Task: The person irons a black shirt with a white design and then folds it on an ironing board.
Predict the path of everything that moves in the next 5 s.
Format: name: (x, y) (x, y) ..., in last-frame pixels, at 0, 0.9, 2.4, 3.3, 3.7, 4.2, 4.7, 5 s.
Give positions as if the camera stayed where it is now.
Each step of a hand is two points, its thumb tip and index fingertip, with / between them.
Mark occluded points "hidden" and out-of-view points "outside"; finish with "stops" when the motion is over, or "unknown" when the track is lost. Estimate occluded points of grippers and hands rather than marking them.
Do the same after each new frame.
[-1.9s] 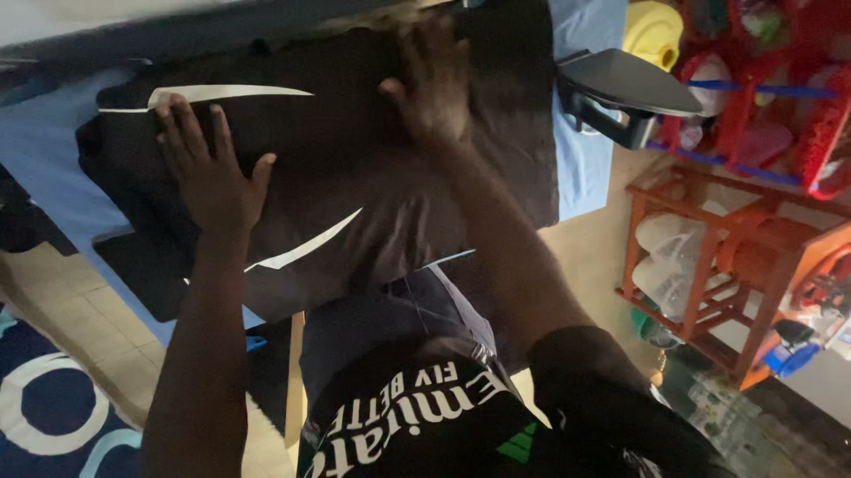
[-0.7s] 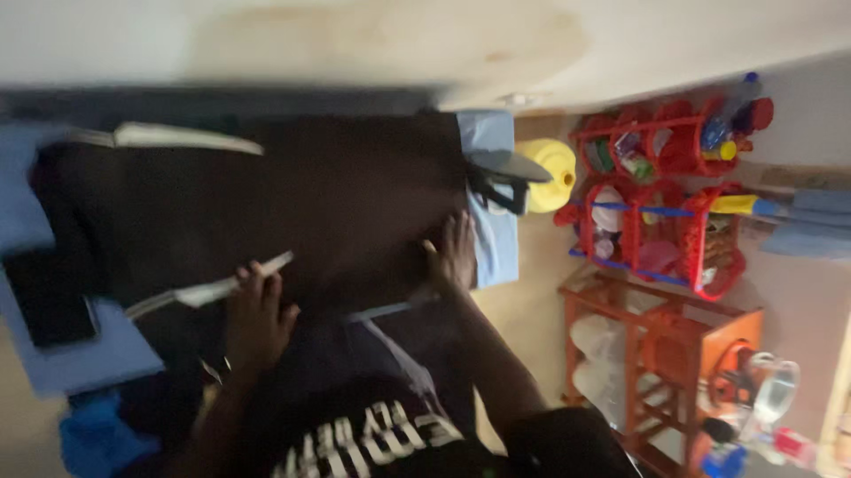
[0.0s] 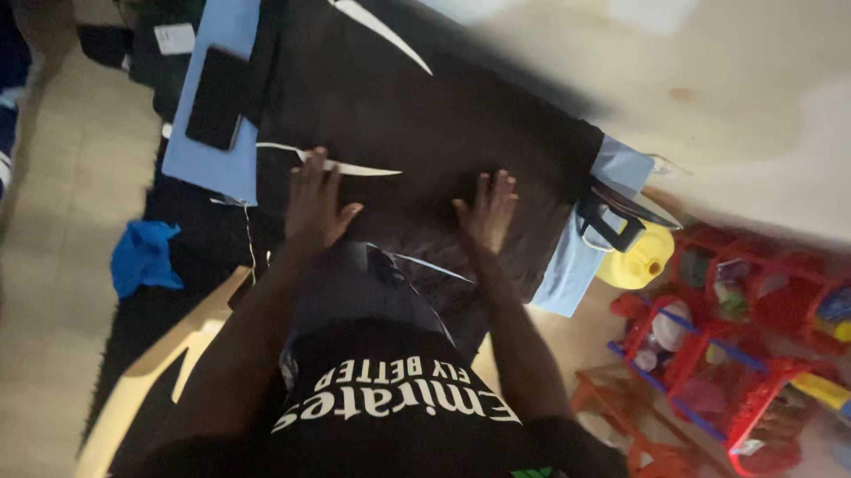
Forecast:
electric clothes iron: (622, 212) (622, 212) (622, 212) (599, 183) (609, 162) (394, 238) (341, 179) (347, 173)
black shirt with white design: (419, 149) (436, 171) (436, 171) (401, 152) (380, 175) (387, 163) (416, 148) (434, 151)
left hand: (359, 205)/(335, 165) (318, 226)/(281, 200) (303, 186)/(298, 184) (279, 176)/(276, 181) (287, 222)/(282, 229) (296, 216)/(275, 204) (310, 197)/(314, 193) (333, 205)/(326, 198)
right hand: (456, 201)/(487, 172) (468, 258)/(497, 234) (508, 291)/(550, 279) (574, 226)/(602, 222) (587, 182)/(598, 178) (391, 242)/(390, 225) (333, 187)/(349, 172) (340, 176)/(354, 160)

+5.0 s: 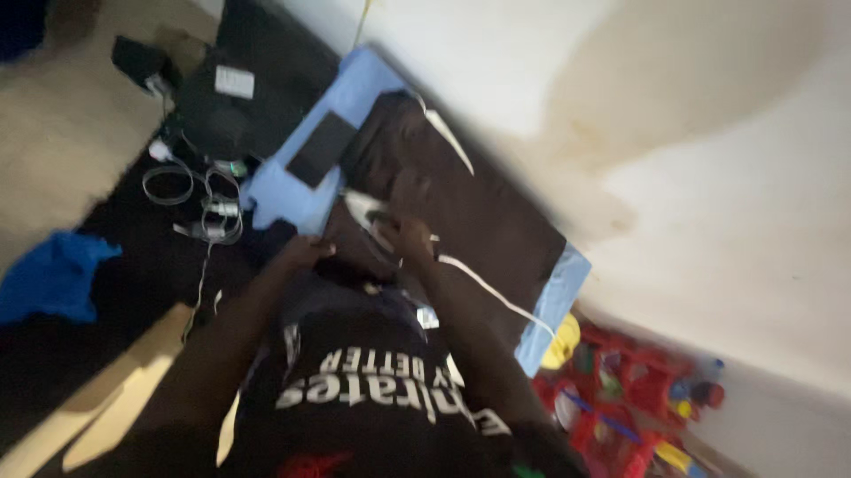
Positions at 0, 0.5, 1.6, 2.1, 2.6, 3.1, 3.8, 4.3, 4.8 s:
electric clothes iron: (376, 223) (370, 223) (415, 204) (433, 247) (460, 291) (446, 316) (469, 307) (517, 369) (474, 266)
left hand: (343, 249)/(332, 242) (332, 251)/(323, 252) (331, 248)/(318, 251) (328, 238)/(316, 241) (334, 242)/(319, 244) (392, 251)/(394, 222) (375, 269)/(377, 203) stops
right hand: (377, 224)/(387, 215) (380, 234)/(383, 221) (420, 209)/(424, 195) (446, 255)/(445, 246) (474, 297)/(471, 290) (461, 321)/(462, 320) (485, 317)/(478, 308) (532, 375)/(532, 369) (489, 277)/(498, 271)

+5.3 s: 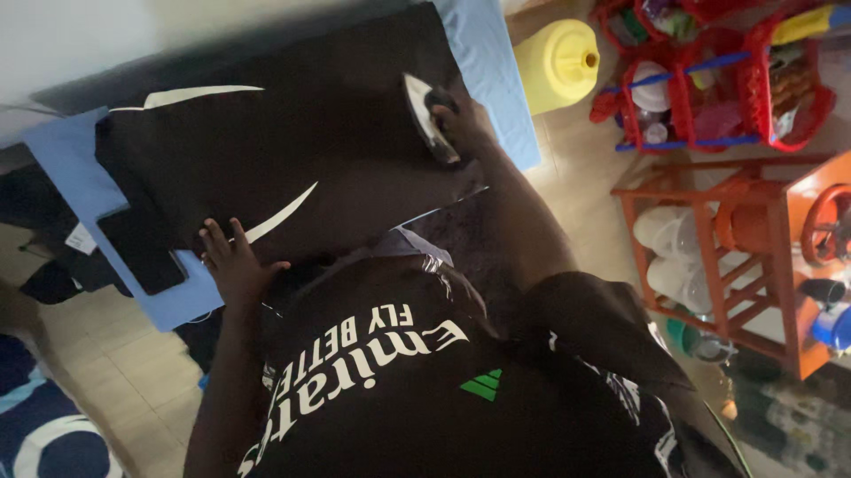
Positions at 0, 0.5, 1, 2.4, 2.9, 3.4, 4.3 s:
electric clothes iron: (432, 117) (517, 120) (426, 70) (397, 71) (433, 74) (376, 150) (396, 205)
left hand: (292, 263)/(230, 221) (287, 266)/(231, 220) (292, 272)/(234, 227) (282, 275)/(224, 228) (289, 277)/(229, 231) (290, 273)/(232, 229) (277, 249)/(234, 224)
right hand: (438, 105)/(448, 97) (516, 105)/(516, 98) (427, 93)/(429, 66) (401, 63)/(406, 61) (436, 64)/(439, 60) (388, 153)/(380, 142) (404, 215)/(390, 199)

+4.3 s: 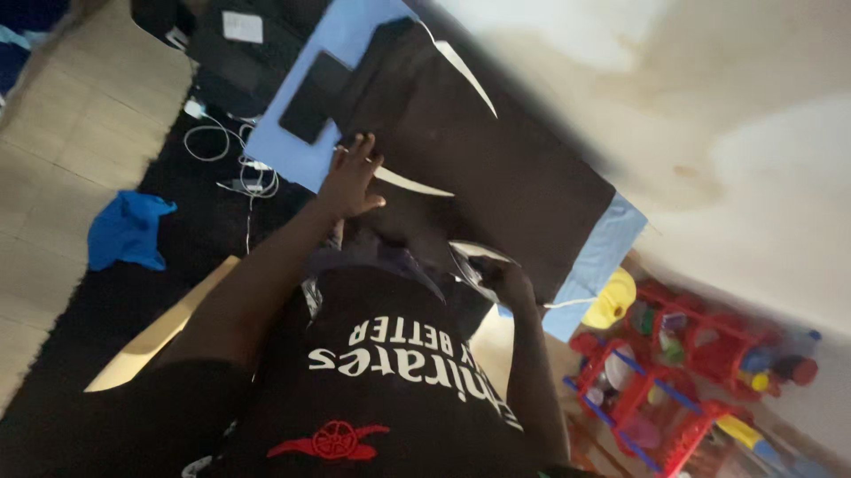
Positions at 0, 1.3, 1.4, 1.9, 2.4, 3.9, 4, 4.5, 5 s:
electric clothes iron: (479, 268) (472, 227) (475, 226) (454, 215) (474, 214) (476, 206) (477, 213) (490, 243) (499, 253)
black smartphone: (315, 98) (308, 75) (300, 73) (389, 121) (401, 127) (413, 141) stops
left hand: (381, 204)/(378, 158) (321, 119)/(282, 69) (311, 114)/(272, 67) (382, 163)/(363, 101) (388, 161)/(372, 106) (386, 192)/(390, 126) (386, 194)/(390, 127) (388, 197)/(392, 128) (393, 191)/(397, 125)
right hand: (477, 281)/(478, 261) (473, 234)/(489, 232) (473, 233)/(491, 233) (459, 223)/(462, 214) (478, 221)/(484, 206) (471, 209)/(469, 206) (480, 215)/(476, 211) (497, 253)/(493, 247) (510, 255)/(508, 249)

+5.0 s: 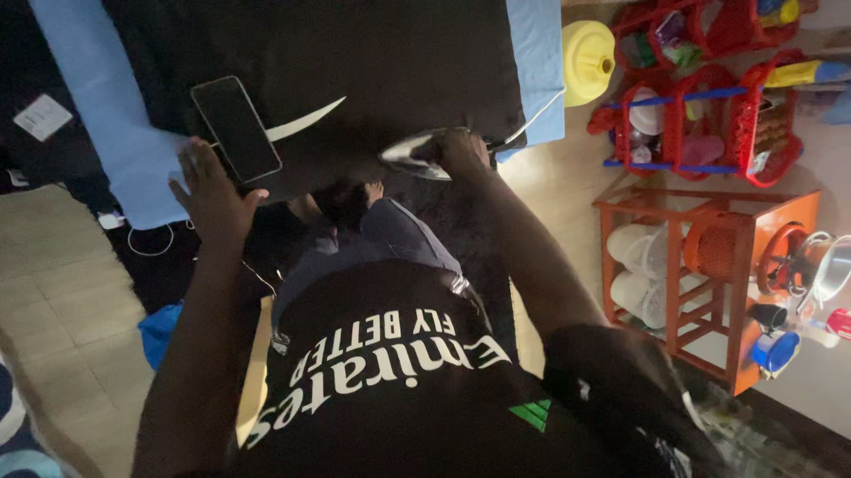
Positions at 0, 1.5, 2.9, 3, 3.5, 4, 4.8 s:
electric clothes iron: (424, 154) (363, 139) outside outside (243, 20) outside outside
left hand: (273, 196)/(203, 139) (318, 206)/(311, 216) (149, 144)/(149, 157) (145, 141)/(145, 156) (192, 46)/(163, 0) (190, 53)/outside (197, 45)/(166, 11)
right hand: (434, 148)/(429, 142) (376, 136)/(376, 127) outside outside (245, 42)/(226, 10) outside outside

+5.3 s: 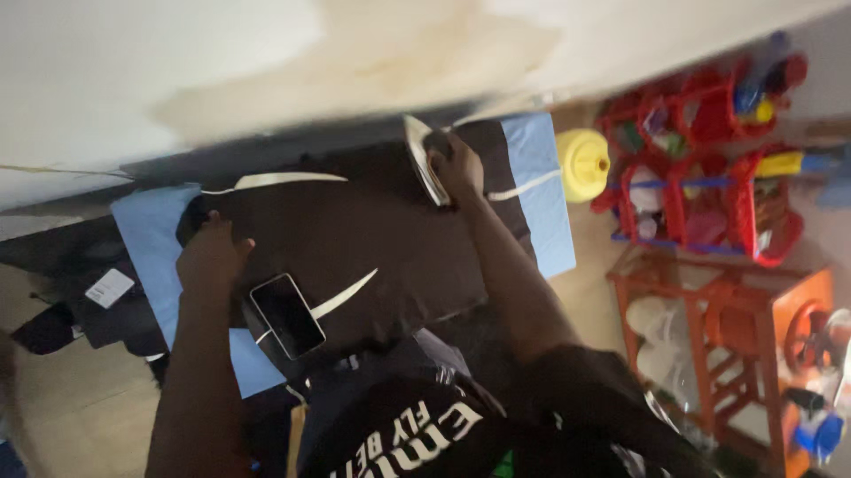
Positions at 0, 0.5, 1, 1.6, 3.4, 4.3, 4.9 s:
electric clothes iron: (431, 157) (315, 235) (282, 241) (297, 245) (423, 264) (402, 266) (412, 265)
black shirt with white design: (366, 242) (366, 242) (366, 242) (366, 242) (366, 242) (366, 242) (365, 209)
left hand: (252, 241)/(227, 220) (244, 250)/(219, 234) (212, 229)/(212, 229) (223, 229)/(223, 232) (240, 357)/(239, 358) (291, 339)/(300, 335) (295, 329)/(300, 329)
right hand: (425, 160)/(434, 138) (326, 249)/(316, 223) (284, 253)/(280, 220) (301, 260)/(299, 233) (432, 276)/(419, 264) (412, 275)/(401, 266) (415, 266)/(410, 257)

